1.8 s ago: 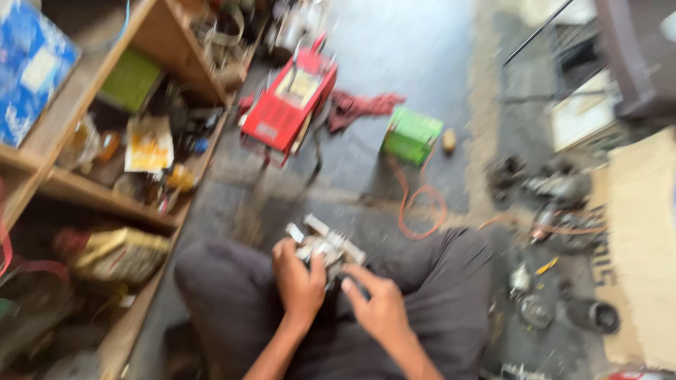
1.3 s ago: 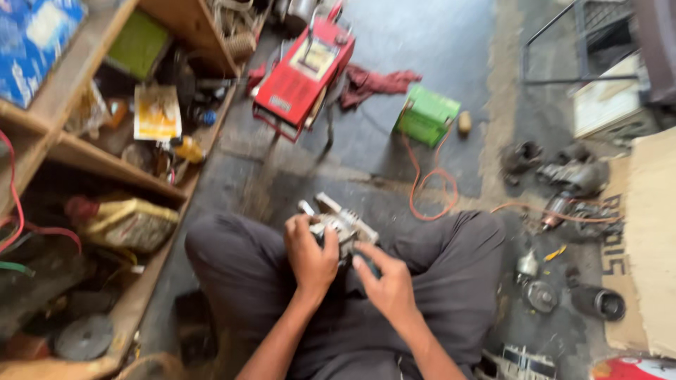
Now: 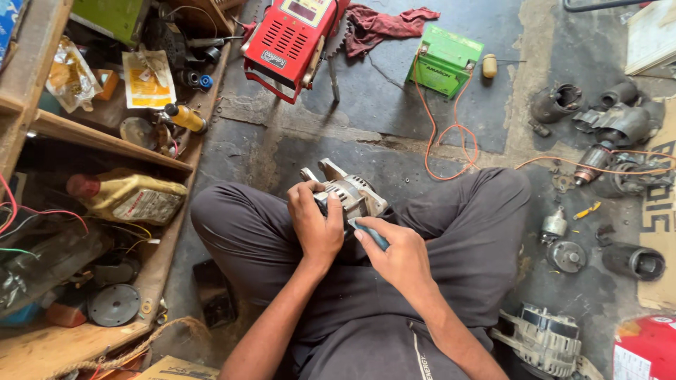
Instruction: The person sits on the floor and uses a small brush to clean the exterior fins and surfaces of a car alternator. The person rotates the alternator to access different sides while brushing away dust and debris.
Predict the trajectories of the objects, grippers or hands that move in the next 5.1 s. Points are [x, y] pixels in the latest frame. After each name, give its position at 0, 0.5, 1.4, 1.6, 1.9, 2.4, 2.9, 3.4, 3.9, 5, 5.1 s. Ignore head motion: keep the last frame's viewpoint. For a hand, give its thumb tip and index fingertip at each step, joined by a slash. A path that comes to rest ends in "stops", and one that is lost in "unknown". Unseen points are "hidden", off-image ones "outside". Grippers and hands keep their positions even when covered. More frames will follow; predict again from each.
small blue-handled brush: [372, 234] [371, 234] [375, 242] [378, 232] [381, 230] [375, 238] [377, 236] [376, 228] [377, 233] [371, 221] [373, 223]
right hand: [357, 230]/[359, 217] [356, 231]/[358, 217] [363, 240]/[366, 224] [372, 236]/[381, 220] [373, 234]/[379, 214] [368, 234]/[372, 217] [368, 231]/[371, 216] [365, 226]/[369, 213] [367, 229]/[368, 216] [362, 221]/[365, 207] [362, 222]/[364, 208]

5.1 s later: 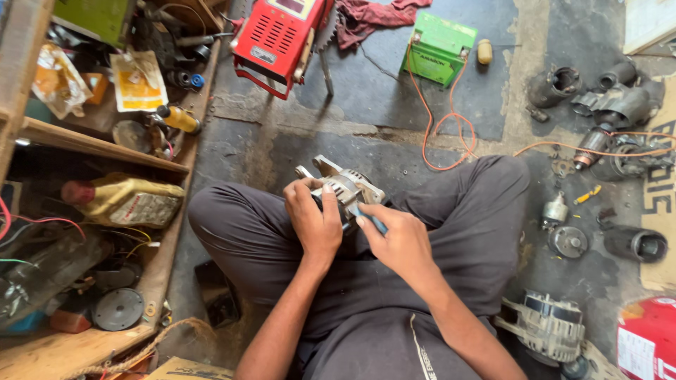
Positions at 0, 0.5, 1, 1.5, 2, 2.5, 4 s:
silver car alternator: [343, 193] [348, 188] [350, 183] [351, 185] [351, 181] [351, 180] [348, 176]
left hand: [328, 189]/[316, 184] [333, 185]/[321, 178] [337, 178]/[324, 170] [337, 180]/[325, 172] [337, 178]/[322, 169] [338, 177]/[325, 170] [336, 168]/[324, 163]

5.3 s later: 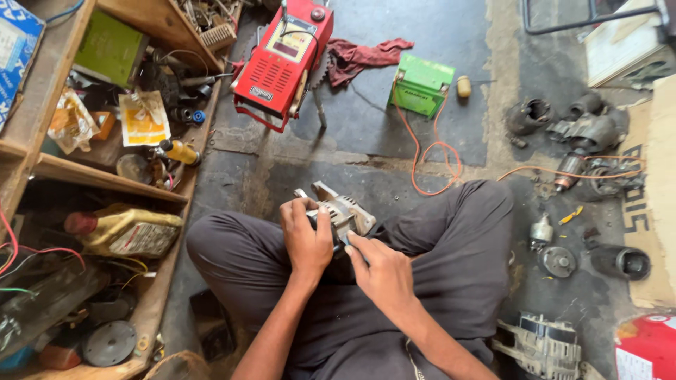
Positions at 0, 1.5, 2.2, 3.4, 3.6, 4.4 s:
small blue-handled brush: [353, 246] [352, 241] [358, 241] [358, 244] [360, 249] [374, 247]
left hand: [323, 211]/[313, 205] [324, 211]/[313, 206] [325, 210]/[315, 206] [322, 213]/[310, 208] [320, 213]/[309, 208] [343, 246]/[306, 206]
right hand: [350, 248]/[351, 235] [351, 242]/[351, 229] [352, 242]/[353, 230] [350, 242]/[351, 229] [353, 247]/[354, 234] [366, 246]/[368, 230]

